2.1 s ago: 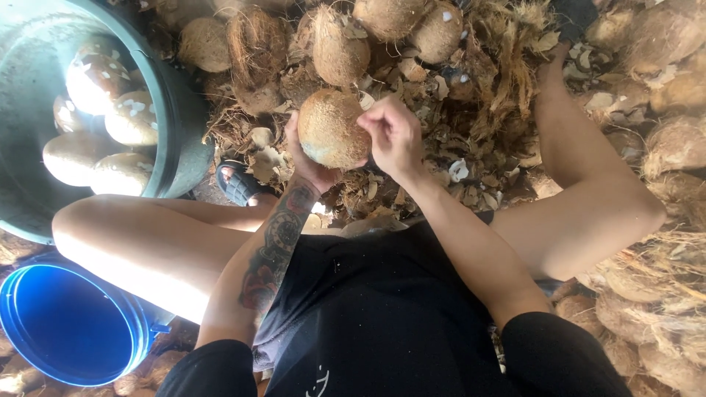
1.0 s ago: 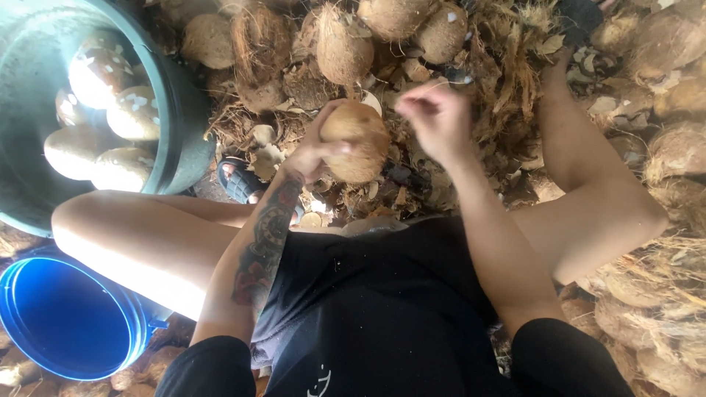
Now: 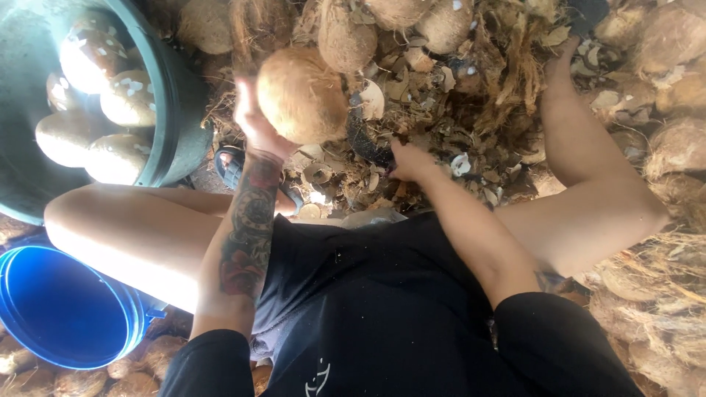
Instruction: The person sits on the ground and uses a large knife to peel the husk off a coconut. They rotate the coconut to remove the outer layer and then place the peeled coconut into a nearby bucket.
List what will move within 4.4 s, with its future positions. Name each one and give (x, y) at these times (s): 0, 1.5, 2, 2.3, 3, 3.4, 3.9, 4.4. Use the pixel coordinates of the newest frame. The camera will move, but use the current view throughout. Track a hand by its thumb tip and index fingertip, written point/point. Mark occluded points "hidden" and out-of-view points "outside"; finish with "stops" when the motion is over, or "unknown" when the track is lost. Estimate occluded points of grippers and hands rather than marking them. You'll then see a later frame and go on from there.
round coconut: (301, 96) (312, 125) (310, 123) (319, 111) (318, 120) (313, 133) (304, 122) (313, 120)
large curved knife: (364, 143) (349, 166) (350, 167) (351, 161) (382, 154) (483, 256) (504, 198) (383, 138)
left hand: (239, 71)/(286, 50) (281, 107)/(305, 101) (287, 107)/(304, 99) (297, 97)/(314, 83) (281, 97)/(309, 83) (280, 107)/(311, 104) (261, 92)/(303, 93) (269, 100)/(308, 89)
right hand: (388, 176)/(391, 143) (360, 211)/(367, 220) (359, 207)/(364, 211) (345, 223)/(351, 222) (379, 201)/(383, 212) (386, 211)/(395, 217) (379, 201)/(387, 204) (367, 211)/(370, 211)

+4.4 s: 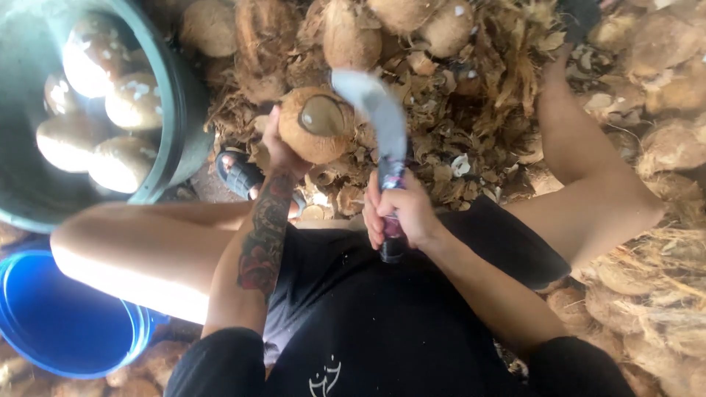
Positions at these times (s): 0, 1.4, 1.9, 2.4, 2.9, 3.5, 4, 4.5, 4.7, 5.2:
round coconut: (317, 125) (311, 130) (311, 134) (311, 135) (310, 130) (314, 139) (314, 139) (306, 125) (303, 129) (297, 123)
large curved knife: (389, 141) (485, 231) (507, 226) (410, 135) (366, 145) (402, 144) (391, 157) (382, 169) (398, 130) (374, 134)
left hand: (274, 105)/(310, 94) (280, 109)/(305, 111) (291, 116)/(301, 105) (294, 109)/(313, 109) (277, 110)/(310, 106) (288, 111)/(308, 121) (290, 111)/(316, 108) (269, 104)/(306, 100) (262, 107)/(301, 101) (250, 102)/(291, 97)
right hand: (375, 213)/(378, 213) (384, 202)/(388, 207) (385, 213)/(393, 216) (386, 207)/(396, 211) (379, 211)/(384, 214) (400, 199)/(406, 211) (396, 201)/(401, 209) (382, 205)/(389, 215) (387, 203)/(393, 204) (386, 203)/(395, 208)

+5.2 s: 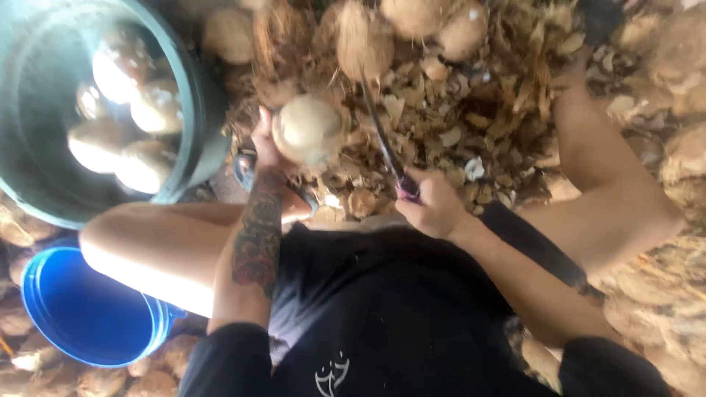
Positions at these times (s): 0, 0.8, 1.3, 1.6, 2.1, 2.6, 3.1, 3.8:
round coconut: (309, 130) (311, 139) (313, 142) (316, 140) (340, 141) (315, 119) (319, 137) (325, 122)
large curved knife: (383, 141) (445, 241) (495, 277) (388, 154) (383, 174) (511, 145) (359, 165) (378, 167)
left hand: (264, 110)/(304, 105) (279, 121)/(310, 120) (279, 118)/(313, 114) (271, 110)/(308, 98) (316, 125)/(331, 110) (276, 112)/(306, 96) (298, 114)/(323, 100) (320, 123)/(310, 93)
right hand: (394, 210)/(403, 215) (384, 218)/(385, 219) (395, 206)/(406, 214) (395, 212)/(400, 219) (382, 217)/(390, 225) (404, 206)/(408, 206) (398, 216)/(407, 217) (381, 211)/(385, 216)

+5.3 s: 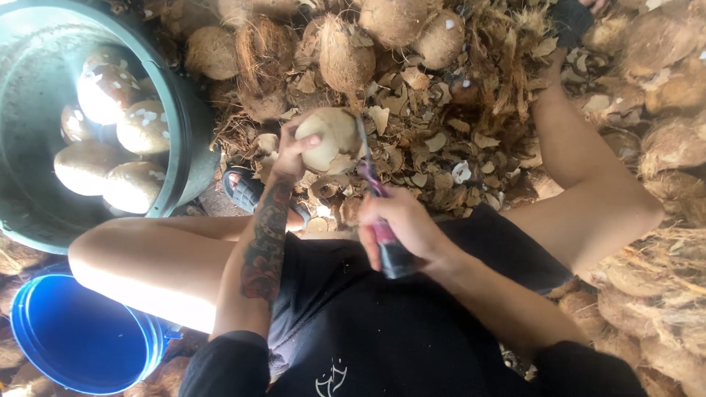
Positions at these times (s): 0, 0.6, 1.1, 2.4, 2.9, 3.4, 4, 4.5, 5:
round coconut: (328, 140) (323, 132) (315, 145) (313, 136) (307, 124) (312, 123) (301, 119) (297, 128) (312, 130)
large curved knife: (370, 171) (437, 237) (519, 280) (400, 185) (521, 234) (434, 127) (342, 161) (490, 120) (365, 148)
left hand: (322, 140)/(321, 112) (298, 112)/(323, 113) (284, 120)/(314, 122) (282, 119)/(304, 114) (284, 112)/(301, 109) (288, 116)/(301, 107) (281, 112)/(304, 94) (271, 120)/(292, 93) (274, 119)/(303, 100)
right hand: (356, 224)/(366, 238) (379, 222)/(386, 228) (379, 229)/(381, 233) (375, 214)/(379, 219) (381, 217)/(386, 219) (384, 212)/(384, 214) (362, 221)/(374, 224) (394, 186)/(395, 191) (376, 214)/(380, 219)

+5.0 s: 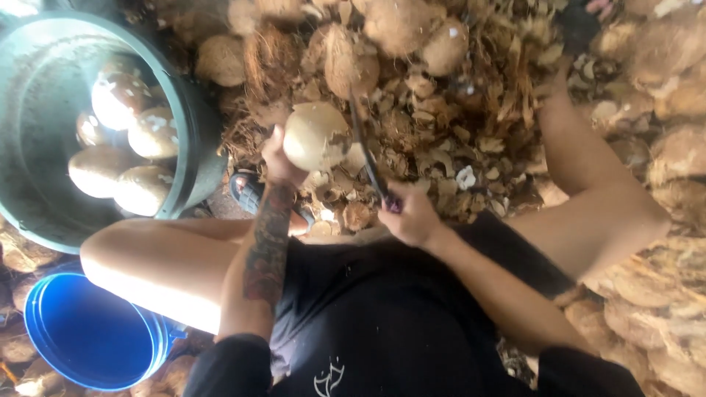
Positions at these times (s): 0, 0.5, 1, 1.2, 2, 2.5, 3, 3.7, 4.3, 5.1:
round coconut: (317, 136) (312, 146) (309, 140) (307, 140) (325, 146) (318, 144) (327, 148) (314, 142) (324, 149) (322, 144)
large curved knife: (367, 154) (357, 175) (380, 144) (463, 221) (363, 173) (417, 150) (367, 166) (389, 152) (345, 192) (368, 160)
left hand: (279, 124)/(308, 106) (283, 130)/(308, 127) (271, 124)/(301, 108) (277, 122)/(300, 114) (302, 132)/(315, 116) (274, 123)/(318, 113) (310, 113)/(321, 118) (275, 121)/(311, 110) (297, 121)/(324, 121) (281, 120)/(317, 107)
right hand: (377, 220)/(380, 225) (370, 213)/(374, 211) (356, 208)/(362, 199) (375, 217)/(381, 214) (375, 220)/(380, 221) (387, 192)/(393, 211) (379, 207)/(381, 199) (382, 207)/(385, 205) (362, 212)/(362, 205) (378, 199)/(385, 200)

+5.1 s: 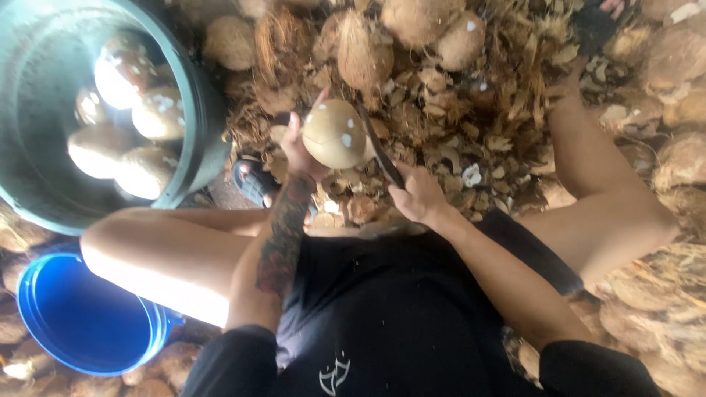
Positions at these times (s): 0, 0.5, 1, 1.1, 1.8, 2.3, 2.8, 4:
round coconut: (334, 133) (342, 145) (338, 133) (334, 133) (334, 131) (335, 147) (335, 157) (337, 154)
large curved knife: (378, 152) (388, 161) (373, 147) (368, 162) (396, 148) (384, 161) (391, 153) (353, 186)
left hand: (294, 107)/(330, 95) (330, 113)/(344, 114) (326, 108)/(329, 112) (321, 109)/(329, 116) (298, 107)/(325, 88) (312, 116)/(337, 102) (301, 126)/(332, 124) (316, 139)/(333, 137)
right hand: (387, 192)/(394, 194) (398, 192)/(406, 193) (386, 190)/(393, 193) (381, 187)/(386, 192) (400, 189)/(407, 190) (391, 192)/(401, 195) (395, 188)/(403, 192) (378, 209)/(382, 201)

